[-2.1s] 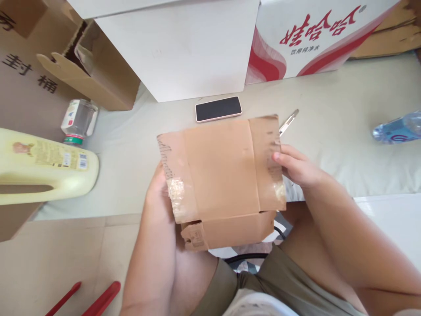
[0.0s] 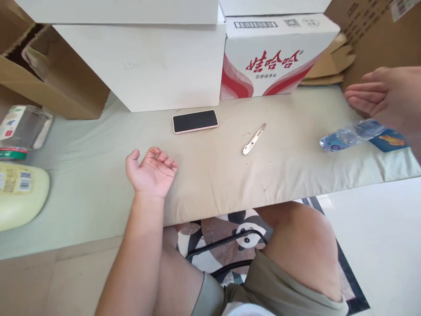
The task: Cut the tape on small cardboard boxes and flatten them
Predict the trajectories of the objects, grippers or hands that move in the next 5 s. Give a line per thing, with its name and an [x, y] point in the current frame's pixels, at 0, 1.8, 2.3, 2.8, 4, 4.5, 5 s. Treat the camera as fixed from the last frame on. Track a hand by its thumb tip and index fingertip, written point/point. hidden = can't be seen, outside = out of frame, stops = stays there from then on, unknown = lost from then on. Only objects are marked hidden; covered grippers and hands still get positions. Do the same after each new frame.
small brown cardboard box with torn taped flaps: [56, 77] [23, 125] [167, 183] [168, 184] [175, 183] [185, 182] [182, 182]
right hand: [366, 78]/[367, 84] [82, 122]/[68, 111] [227, 172]/[223, 152] [223, 195]/[240, 151] [223, 208]/[211, 180] [223, 203]/[212, 179] [223, 191]/[213, 184]

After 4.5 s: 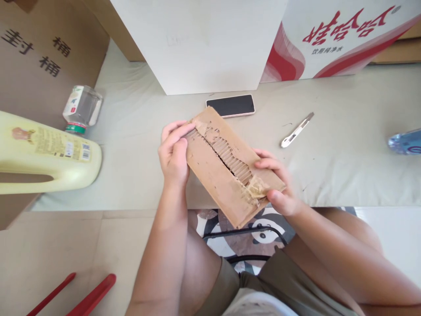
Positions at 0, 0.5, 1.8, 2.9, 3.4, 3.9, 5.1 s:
small brown cardboard box with torn taped flaps: [232, 167] [229, 166] [230, 166] [232, 167] [200, 163] [235, 122] [232, 171]
right hand: [266, 195]/[253, 168] [266, 183]/[256, 173] [254, 195]/[244, 185] [285, 176]/[258, 153] [262, 162]/[240, 155] [268, 188]/[265, 143] [262, 180]/[242, 155]

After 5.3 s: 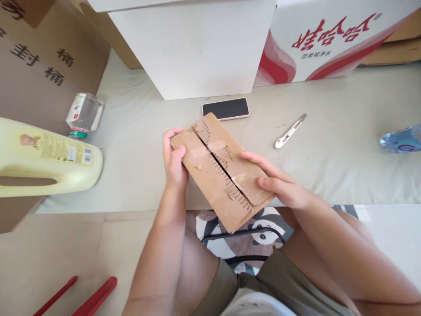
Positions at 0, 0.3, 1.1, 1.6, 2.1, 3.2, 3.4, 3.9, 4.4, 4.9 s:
white utility knife: [290, 132] [290, 132] [288, 134] [281, 135] [276, 199] [244, 197] [244, 192] [243, 186] [251, 188] [253, 192]
right hand: [253, 180]/[235, 157] [253, 181]/[236, 157] [272, 151]/[274, 148] [281, 148]/[273, 142] [268, 200]/[258, 213] [243, 209]/[240, 216] [245, 203]/[239, 209] [247, 194]/[239, 202] [259, 197]/[249, 208] [259, 199]/[253, 209]

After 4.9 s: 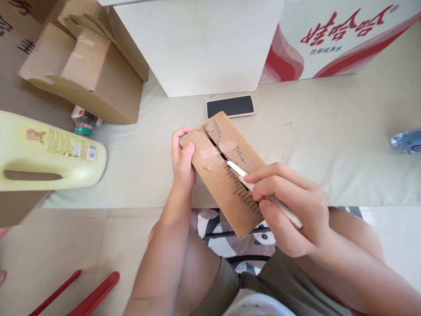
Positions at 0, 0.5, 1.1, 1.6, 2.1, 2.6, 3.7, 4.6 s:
white utility knife: [261, 190] [269, 196] [269, 196] [269, 196] [268, 196] [268, 196] [263, 184] [263, 182]
left hand: [193, 142]/[190, 134] [196, 159]/[206, 146] [207, 167]/[219, 149] [209, 167]/[218, 151] [209, 172]/[210, 142] [204, 168]/[217, 151] [203, 169]/[211, 154] [202, 167]/[213, 153]
right hand: [267, 198]/[260, 208] [278, 207]/[269, 218] [277, 205]/[265, 216] [274, 204]/[264, 217] [276, 205]/[265, 213] [273, 205]/[263, 213] [270, 188]/[262, 200] [270, 187]/[259, 197]

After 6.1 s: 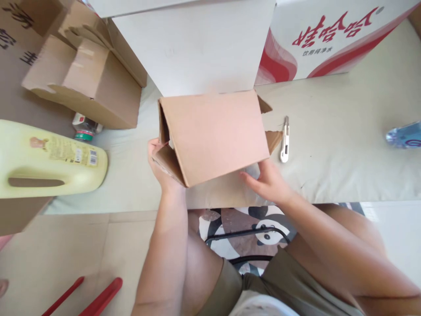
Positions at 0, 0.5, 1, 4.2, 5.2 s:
small brown cardboard box with torn taped flaps: [212, 138] [221, 163] [229, 154] [224, 158] [240, 176]
right hand: [241, 172]/[241, 149] [268, 172]/[251, 163] [245, 196]/[238, 181] [293, 151]/[270, 161] [279, 140]/[280, 134]

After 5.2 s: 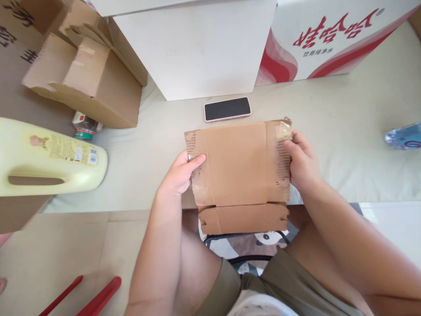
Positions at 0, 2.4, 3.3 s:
small brown cardboard box with torn taped flaps: [239, 176] [416, 23] hidden
left hand: [209, 156]/[206, 151] [172, 131]/[187, 136] [136, 147]/[138, 150]
right hand: [279, 140]/[280, 134] outside [102, 126]/[85, 121]

